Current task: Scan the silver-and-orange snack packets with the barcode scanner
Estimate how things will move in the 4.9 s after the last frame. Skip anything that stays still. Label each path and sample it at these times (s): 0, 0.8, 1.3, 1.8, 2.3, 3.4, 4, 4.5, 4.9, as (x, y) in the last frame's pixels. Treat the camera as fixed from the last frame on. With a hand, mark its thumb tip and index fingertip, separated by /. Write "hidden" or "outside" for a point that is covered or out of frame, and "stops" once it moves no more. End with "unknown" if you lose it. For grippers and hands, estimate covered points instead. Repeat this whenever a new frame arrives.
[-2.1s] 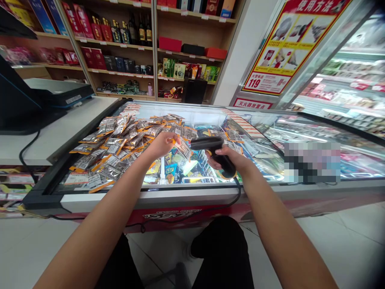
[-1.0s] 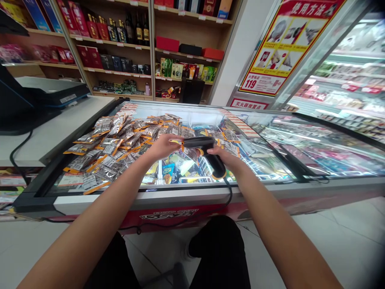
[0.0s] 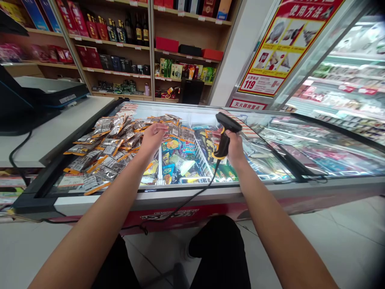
black and yellow barcode scanner: (226, 133) (199, 136) (202, 134) (204, 128) (202, 137) (214, 123) (204, 137) (205, 135) (199, 138)
silver-and-orange snack packet: hidden hidden hidden hidden hidden (179, 141) (181, 137) (183, 137) (190, 141)
left hand: (165, 133)/(168, 129) (183, 150)/(181, 140) (182, 143)/(178, 132) (171, 127)/(167, 122) (167, 123)/(163, 116) (183, 145)/(182, 140) (189, 158)/(187, 147) (189, 160)/(188, 149) (193, 156)/(193, 151)
right hand: (225, 130)/(219, 131) (194, 132)/(194, 134) (197, 130)/(197, 132) (202, 122)/(199, 130) (197, 134)/(197, 141) (213, 119)/(210, 123) (197, 132)/(202, 144) (199, 129)/(204, 141) (194, 129)/(195, 138)

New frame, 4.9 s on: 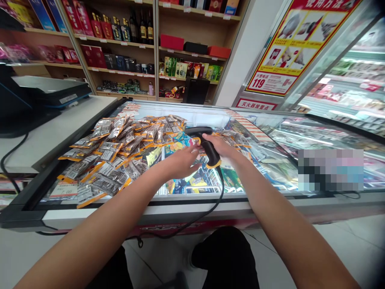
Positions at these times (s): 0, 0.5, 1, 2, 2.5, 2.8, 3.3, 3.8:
black and yellow barcode scanner: (206, 142) (211, 137) (212, 143) (218, 140) (214, 144) (218, 144) stops
silver-and-orange snack packet: hidden (169, 138) (189, 145) hidden hidden hidden hidden hidden
silver-and-orange snack packet: hidden hidden hidden (169, 131) (183, 139) (188, 144) stops
left hand: (199, 164)/(199, 157) (183, 157)/(176, 147) (200, 171)/(199, 155) (183, 149)/(178, 135) (189, 154)/(187, 144) (190, 155)/(189, 147) stops
right hand: (201, 132)/(202, 142) (207, 129)/(210, 139) (204, 136)/(212, 150) (213, 132)/(214, 144) (205, 138)/(211, 150) (209, 137)/(216, 152) stops

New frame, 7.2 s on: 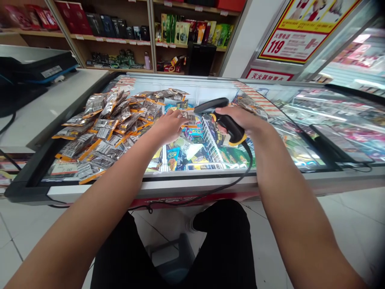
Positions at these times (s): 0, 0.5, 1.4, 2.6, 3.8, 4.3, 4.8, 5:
black and yellow barcode scanner: (223, 116) (224, 119) (211, 117) (214, 120) (220, 117) (217, 115) stops
silver-and-orange snack packet: hidden hidden (158, 103) (182, 119) hidden hidden hidden hidden
silver-and-orange snack packet: hidden hidden hidden hidden (197, 127) (207, 127) hidden hidden
silver-and-orange snack packet: hidden hidden hidden hidden hidden hidden (158, 143) (172, 128)
left hand: (180, 127)/(190, 121) (181, 127)/(189, 122) (173, 117)/(170, 111) (183, 125)/(178, 116) (195, 133)/(192, 129) (179, 126)/(182, 128) (157, 146)/(163, 139) (167, 133)/(176, 125)
right hand: (212, 109)/(220, 123) (212, 114)/(217, 127) (203, 109)/(203, 120) (204, 114)/(214, 129) (211, 109)/(215, 125) (210, 104)/(209, 116) (211, 103)/(213, 114) (209, 107)/(213, 121)

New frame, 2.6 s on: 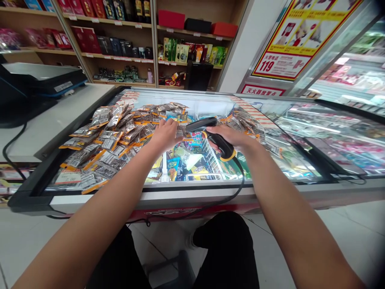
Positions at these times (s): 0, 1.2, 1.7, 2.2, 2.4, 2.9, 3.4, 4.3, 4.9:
black and yellow barcode scanner: (213, 134) (218, 131) (216, 128) (215, 126) (215, 128) (211, 137) (212, 136) (218, 135) (206, 132)
silver-and-orange snack packet: hidden (197, 139) (206, 140) hidden hidden hidden hidden hidden hidden
silver-and-orange snack packet: hidden hidden hidden (160, 154) (173, 140) (178, 134) (178, 133) (180, 133) hidden
left hand: (184, 137)/(179, 128) (195, 145)/(192, 141) (181, 138)/(183, 141) (158, 157)/(165, 150) (168, 145)/(177, 137) (174, 138)/(180, 131) (173, 139)/(181, 132) (174, 139)/(180, 131) (164, 129)/(165, 120)
right hand: (203, 128)/(213, 142) (209, 124)/(214, 138) (209, 119)/(208, 129) (210, 118)/(212, 128) (208, 122)/(212, 135) (201, 133)/(210, 142) (202, 132)/(209, 140) (208, 130)/(212, 138) (201, 121)/(198, 132)

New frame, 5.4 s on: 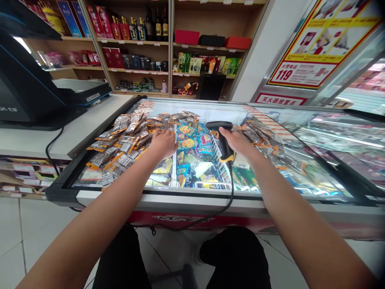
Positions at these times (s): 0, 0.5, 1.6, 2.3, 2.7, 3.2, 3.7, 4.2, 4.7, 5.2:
silver-and-orange snack packet: (168, 129) (184, 140) (190, 141) (190, 140) (203, 144) hidden hidden hidden hidden hidden
silver-and-orange snack packet: hidden hidden hidden hidden hidden (177, 137) (184, 139) (189, 139) (210, 152) hidden
left hand: (178, 142)/(174, 140) (189, 154)/(191, 147) (185, 150)/(191, 143) (185, 151)/(191, 144) (190, 147)/(198, 150) (186, 140)/(183, 130) (190, 144)/(188, 137) (188, 149)/(188, 144) (183, 143)/(187, 143) (184, 149)/(187, 141)
right hand: (217, 128)/(219, 138) (212, 135)/(222, 151) (212, 138)/(222, 154) (214, 135)/(222, 150) (212, 129)/(206, 141) (219, 127)/(222, 141) (219, 127)/(219, 139) (214, 136)/(218, 151) (212, 130)/(210, 143) (215, 132)/(221, 142)

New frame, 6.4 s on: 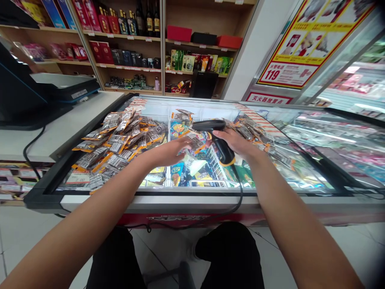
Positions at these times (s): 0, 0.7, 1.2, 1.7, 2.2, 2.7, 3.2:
black and yellow barcode scanner: (217, 138) (223, 135) (227, 132) (225, 136) (223, 140) (218, 137) (223, 134)
silver-and-orange snack packet: (187, 132) (194, 130) (200, 139) (206, 145) (204, 146) hidden hidden
left hand: (186, 154)/(194, 149) (198, 148)/(197, 136) (204, 162)/(203, 147) (207, 173)/(205, 152) (206, 175)/(206, 153) (194, 145)/(193, 147) (190, 119)/(189, 107)
right hand: (210, 130)/(209, 141) (219, 127)/(220, 141) (220, 124)/(222, 138) unknown

